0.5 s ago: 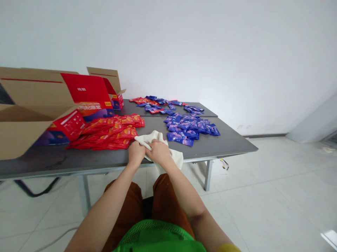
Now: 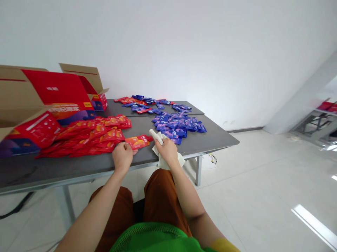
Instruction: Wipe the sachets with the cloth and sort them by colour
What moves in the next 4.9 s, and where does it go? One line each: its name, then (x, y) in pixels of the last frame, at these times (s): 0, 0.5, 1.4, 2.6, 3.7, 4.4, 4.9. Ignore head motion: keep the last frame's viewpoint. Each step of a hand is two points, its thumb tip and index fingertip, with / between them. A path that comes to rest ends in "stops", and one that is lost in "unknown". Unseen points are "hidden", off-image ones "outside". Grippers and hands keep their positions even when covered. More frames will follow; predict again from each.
white cloth: (166, 153) (159, 147) (160, 152) (159, 154) (156, 149) (154, 149) (152, 142)
red sachet: (138, 142) (146, 147) (148, 146) (152, 142) (92, 125) (81, 121) hidden
left hand: (131, 145)/(133, 148) (139, 151)/(141, 151) (139, 151)/(140, 154) (139, 150)/(139, 153) (92, 130)/(74, 124) (87, 119)/(89, 122) (131, 112)/(129, 114)
right hand: (157, 140)/(159, 144) (153, 139)/(154, 143) (142, 150)/(148, 151) (142, 147)/(148, 147) (151, 137)/(153, 144) (148, 140)/(151, 146) (148, 141)/(149, 145)

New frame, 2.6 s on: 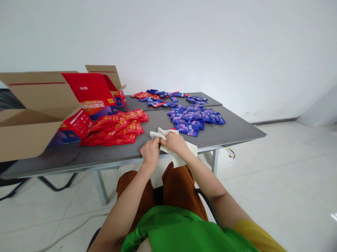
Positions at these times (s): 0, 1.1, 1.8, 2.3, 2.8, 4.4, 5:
white cloth: (176, 146) (174, 141) (172, 141) (169, 135) (166, 133) (174, 130) (169, 137)
red sachet: (170, 134) (117, 119) (109, 116) hidden hidden hidden hidden
red sachet: (158, 104) (158, 104) (158, 104) (158, 104) (161, 103) (154, 133) (155, 138)
left hand: (158, 142)/(158, 145) (117, 123)/(103, 118) (113, 114)/(114, 117) (148, 107)/(147, 109) (159, 108)/(158, 107) (149, 134)/(152, 131) (158, 132)/(158, 133)
right hand: (160, 139)/(166, 139) (168, 130)/(171, 136) (166, 132)/(169, 138) (166, 133)/(167, 137) (165, 134)/(165, 136) (172, 121)/(173, 129) (157, 127)/(162, 126)

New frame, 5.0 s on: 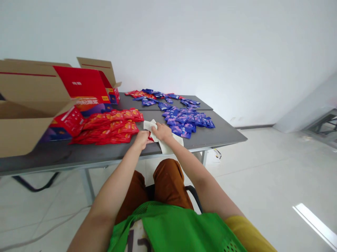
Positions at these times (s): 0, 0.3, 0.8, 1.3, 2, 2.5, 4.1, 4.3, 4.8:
white cloth: (163, 137) (161, 141) (163, 139) (165, 140) (166, 137) (167, 136) (170, 137) (170, 137) (179, 136)
red sachet: (150, 138) (149, 137) (148, 136) (154, 129) (153, 133) (151, 133) (153, 133) (154, 132) (156, 126)
right hand: (152, 127)/(156, 127) (150, 134)/(155, 133) (152, 126)/(156, 130) (151, 132)/(156, 135) (154, 123)/(158, 129) (153, 127)/(159, 130) (155, 130)/(161, 131) (156, 133)/(161, 134) (168, 123)/(171, 127)

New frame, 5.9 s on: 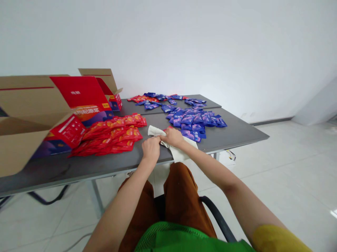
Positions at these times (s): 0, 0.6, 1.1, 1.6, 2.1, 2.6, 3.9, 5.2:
white cloth: (174, 145) (176, 146) (178, 143) (174, 139) (174, 140) (176, 132) (190, 148) (189, 143)
red sachet: (164, 133) (169, 131) (164, 139) (164, 137) (163, 136) (156, 130) (162, 136) (156, 123)
left hand: (158, 140)/(159, 142) (158, 140)/(158, 142) (158, 140)/(158, 141) (158, 138)/(158, 140) (158, 138)/(158, 140) (149, 135)/(147, 134) (158, 138)/(149, 137) (150, 122)/(151, 127)
right hand: (159, 135)/(167, 137) (159, 137)/(166, 137) (163, 130)/(170, 132) (160, 128)/(167, 129) (160, 129)/(167, 130) (168, 117)/(172, 121) (186, 145)/(188, 143) (183, 141)/(186, 139)

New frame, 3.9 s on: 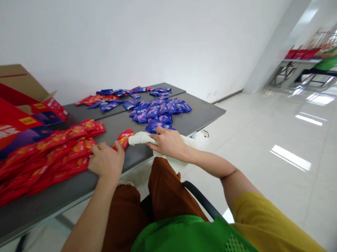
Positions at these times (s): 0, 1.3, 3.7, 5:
white cloth: (155, 143) (157, 137) (167, 135) (141, 138)
red sachet: (123, 139) (114, 126) hidden hidden
blue sachet: hidden hidden (104, 103) (112, 103)
left hand: (116, 143)/(105, 145) (104, 127)/(108, 131) (28, 119)/(22, 121) (118, 106)/(110, 104)
right hand: (148, 143)/(153, 139) (149, 137)/(153, 133) (159, 130)/(163, 131) (145, 143)/(145, 136)

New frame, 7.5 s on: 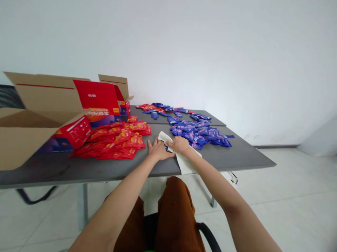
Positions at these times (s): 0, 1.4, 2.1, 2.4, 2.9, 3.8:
white cloth: (182, 153) (185, 154) (188, 153) (182, 150) (200, 155) (180, 152)
blue sachet: (168, 148) (170, 151) (169, 149) (169, 149) (173, 148) (159, 142)
left hand: (173, 152)/(165, 139) (175, 154)/(165, 140) (175, 154)/(164, 138) (176, 155)/(168, 140) (174, 150)/(168, 140) (157, 143)/(161, 141)
right hand: (166, 142)/(174, 144) (171, 151)/(176, 149) (174, 151)/(176, 150) (170, 148)/(175, 147) (187, 152)/(193, 151) (171, 143)/(173, 148)

